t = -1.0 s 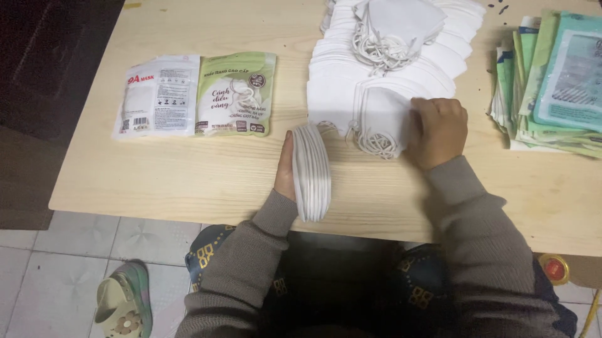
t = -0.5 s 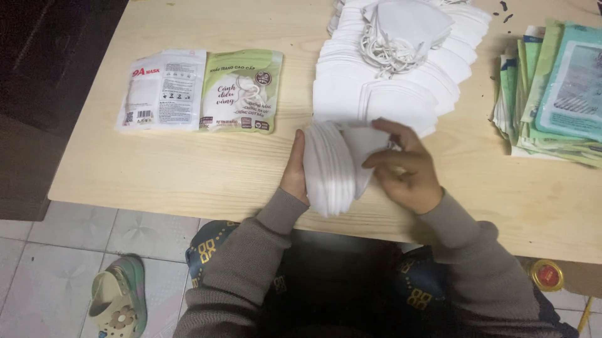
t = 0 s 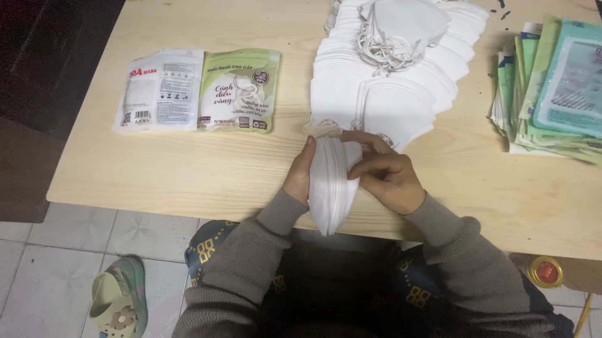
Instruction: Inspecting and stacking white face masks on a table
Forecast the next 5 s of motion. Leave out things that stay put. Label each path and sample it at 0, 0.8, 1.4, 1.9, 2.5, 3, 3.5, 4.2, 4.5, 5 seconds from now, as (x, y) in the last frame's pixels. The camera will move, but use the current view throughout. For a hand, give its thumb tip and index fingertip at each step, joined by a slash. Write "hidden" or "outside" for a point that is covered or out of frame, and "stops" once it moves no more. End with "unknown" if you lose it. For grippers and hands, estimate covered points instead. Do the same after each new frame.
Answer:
stack of white face masks: (329, 183) (345, 157) (350, 172) (334, 144) (272, 117) (265, 120) (268, 128) (382, 198) (422, 188) (388, 199)
teal plastic mask pouch: (572, 80) (572, 80) (572, 80) (572, 80) outside (567, 110) (360, 195) (323, 186) (324, 194) (314, 179)
left hand: (312, 132)/(337, 133) (339, 181)/(303, 117) (350, 178)/(346, 156) (340, 149)/(333, 124) (291, 139)/(286, 121) (283, 140)/(275, 120) (288, 146)/(287, 144) (379, 222)/(373, 187) (378, 218)/(358, 182) (350, 203)/(345, 183)
right hand: (352, 176)/(349, 176) (368, 165)/(369, 148) (352, 183)/(370, 131) (514, 125)/(508, 115) (573, 130)/(577, 128) (533, 108)/(529, 83) (332, 128)/(330, 115) (390, 199)/(381, 172) (432, 189)/(435, 161) (394, 200)/(400, 176)

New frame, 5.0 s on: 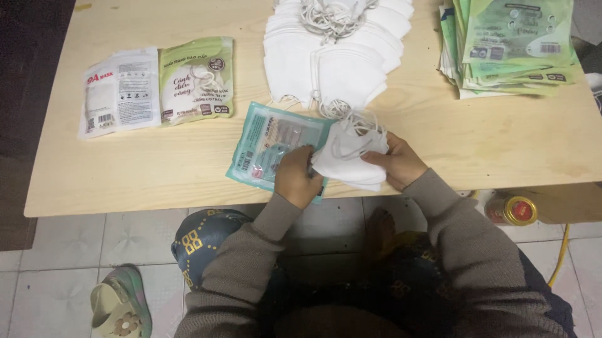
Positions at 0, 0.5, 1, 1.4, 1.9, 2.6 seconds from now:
stack of white face masks: (352, 155) (346, 164) (342, 165) (336, 165) (328, 156) (322, 160)
left hand: (320, 167)/(312, 149) (304, 161)/(300, 145) (303, 161)/(298, 142) (311, 161)/(309, 141) (307, 161)/(310, 143) (315, 170)/(316, 148)
right hand: (357, 154)/(359, 132) (351, 163)/(353, 148) (346, 164)/(347, 143) (334, 161)/(339, 137) (334, 156)/(343, 124) (318, 164)/(325, 137)

